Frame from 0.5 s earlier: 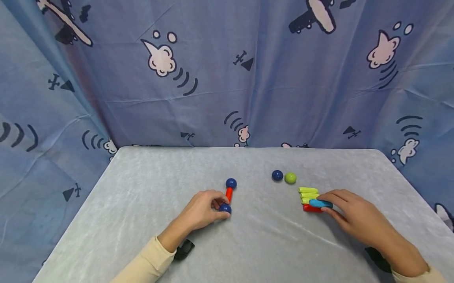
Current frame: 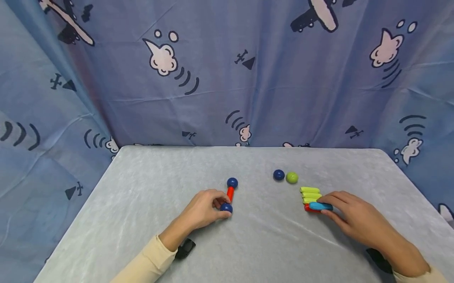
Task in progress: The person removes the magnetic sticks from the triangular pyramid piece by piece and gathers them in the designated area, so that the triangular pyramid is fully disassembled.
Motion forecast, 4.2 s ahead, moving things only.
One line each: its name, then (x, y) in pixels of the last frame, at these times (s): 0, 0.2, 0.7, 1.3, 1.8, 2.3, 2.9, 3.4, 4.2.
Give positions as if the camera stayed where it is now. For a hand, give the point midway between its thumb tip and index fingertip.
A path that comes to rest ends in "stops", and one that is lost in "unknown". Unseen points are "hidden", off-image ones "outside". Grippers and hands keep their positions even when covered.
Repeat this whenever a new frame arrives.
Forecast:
red magnetic stick: (231, 194) (231, 194) (231, 194) (231, 194) (231, 194) (231, 194) (233, 201) (237, 211) (237, 213)
dark blue magnetic ball: (233, 183) (233, 183) (233, 183) (233, 183) (233, 183) (233, 183) (239, 189) (250, 204) (252, 209)
dark blue magnetic ball: (226, 209) (226, 209) (227, 208) (227, 208) (227, 208) (226, 209) (227, 214) (222, 217) (224, 213)
left hand: (239, 211) (239, 210) (239, 210) (239, 210) (239, 210) (239, 211) (239, 216) (234, 219) (243, 216)
right hand: (327, 209) (326, 210) (325, 214) (326, 218) (325, 217) (325, 217) (309, 214) (271, 211) (260, 211)

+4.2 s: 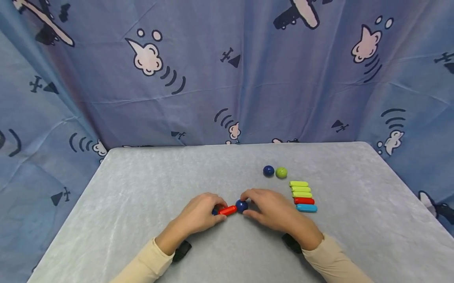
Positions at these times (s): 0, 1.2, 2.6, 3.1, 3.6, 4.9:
dark blue magnetic ball: (242, 206) (245, 206) (258, 199) (273, 186) (279, 177) (293, 171)
right hand: (250, 208) (252, 207) (262, 199) (278, 188) (284, 178) (297, 172)

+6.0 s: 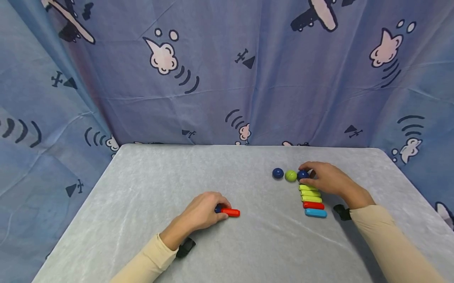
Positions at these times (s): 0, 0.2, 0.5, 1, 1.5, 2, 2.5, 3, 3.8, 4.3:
red magnetic stick: (231, 212) (231, 212) (230, 213) (230, 212) (231, 212) (236, 215) (241, 220) (244, 217) (250, 218) (251, 217)
dark blue magnetic ball: (218, 209) (218, 209) (218, 209) (218, 210) (218, 210) (222, 211) (226, 216) (227, 216) (233, 218) (229, 214)
left hand: (237, 213) (237, 213) (237, 213) (237, 213) (238, 213) (242, 216) (246, 221) (240, 220) (244, 219) (241, 216)
right hand: (306, 177) (306, 177) (308, 175) (300, 182) (272, 204) (254, 220) (252, 223) (255, 220) stops

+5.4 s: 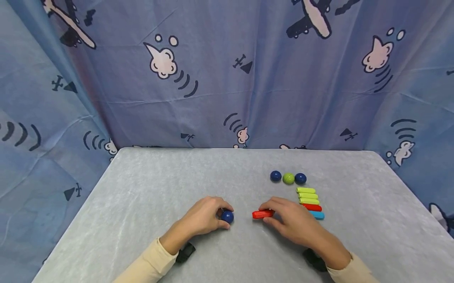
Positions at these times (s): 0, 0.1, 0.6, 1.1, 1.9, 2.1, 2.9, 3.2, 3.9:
red magnetic stick: (262, 214) (267, 214) (287, 214) (303, 214) (314, 219) stops
dark blue magnetic ball: (227, 216) (227, 216) (228, 217) (228, 216) (228, 216) (228, 216) (230, 217) (233, 210) (244, 187)
left hand: (239, 219) (239, 219) (240, 219) (240, 219) (240, 219) (241, 219) (242, 219) (245, 212) (255, 189)
right hand: (269, 217) (272, 217) (293, 217) (308, 216) (318, 221) stops

